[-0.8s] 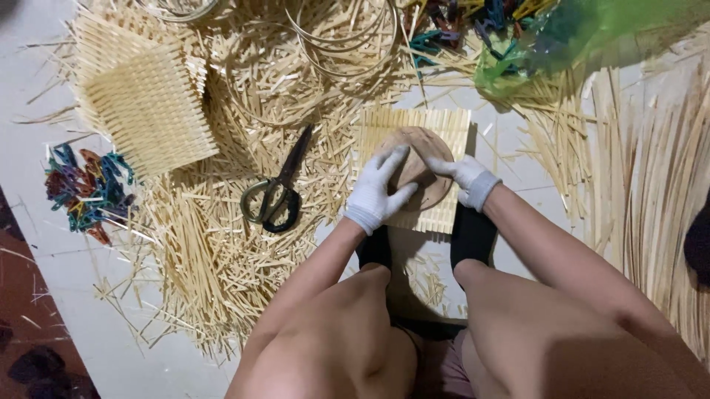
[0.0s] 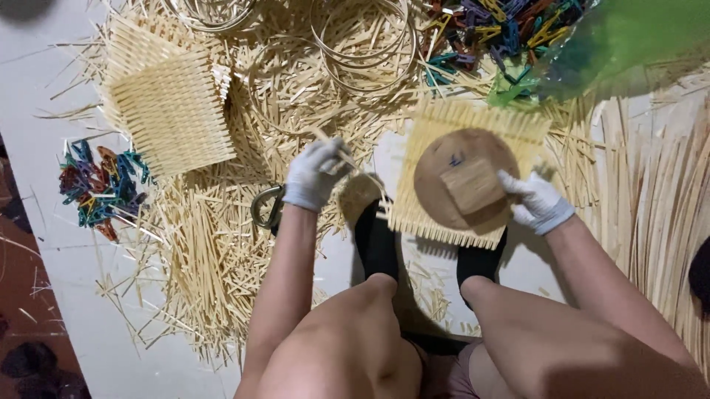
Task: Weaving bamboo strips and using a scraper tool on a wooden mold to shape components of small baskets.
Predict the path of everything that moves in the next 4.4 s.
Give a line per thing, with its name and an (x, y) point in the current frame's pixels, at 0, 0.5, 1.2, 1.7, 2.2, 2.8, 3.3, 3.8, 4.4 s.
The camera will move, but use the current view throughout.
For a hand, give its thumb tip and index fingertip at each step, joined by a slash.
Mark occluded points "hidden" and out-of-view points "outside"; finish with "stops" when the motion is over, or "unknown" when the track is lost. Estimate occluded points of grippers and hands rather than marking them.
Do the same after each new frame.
square woven bamboo mat: (466, 173) (449, 187) (453, 182) (456, 174) (426, 173) stops
round wooden mold with block handle: (466, 178) (450, 194) (453, 189) (454, 181) (421, 188) hidden hidden hidden hidden
thin bamboo strips: (349, 162) (346, 170) (342, 181) (351, 179) (139, 226) hidden hidden hidden hidden
left hand: (341, 145)/(343, 144) (389, 152)/(389, 150) (359, 143)/(359, 142) (327, 151)/(329, 149) (198, 235)/(172, 237) (387, 181)/(369, 149) (394, 183)/(378, 168) (395, 183)/(380, 165) (394, 176)/(371, 150)
right hand: (497, 177)/(494, 167) (483, 186)/(469, 172) (486, 181)/(478, 174) (485, 175)/(479, 169) (449, 181)/(435, 162) (460, 200)/(434, 205) (467, 180)/(480, 148) (468, 177)/(482, 150) (420, 214)/(420, 151)

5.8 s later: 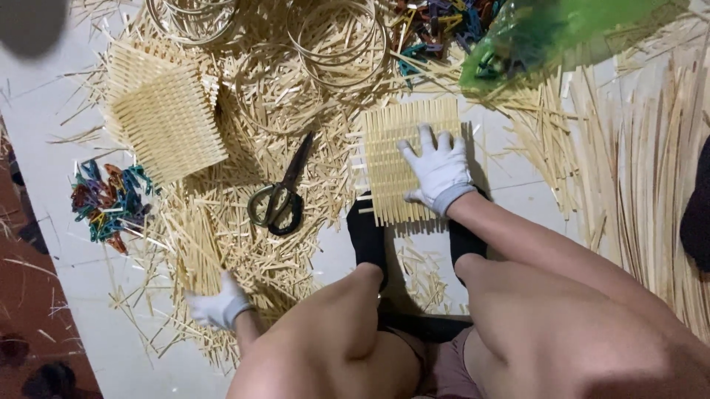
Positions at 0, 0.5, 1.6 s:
left hand: (315, 367)/(314, 348) (391, 187)/(398, 161) (393, 203)/(402, 163)
right hand: (407, 201)/(403, 143) (405, 194)/(404, 138) (434, 204)/(419, 154)

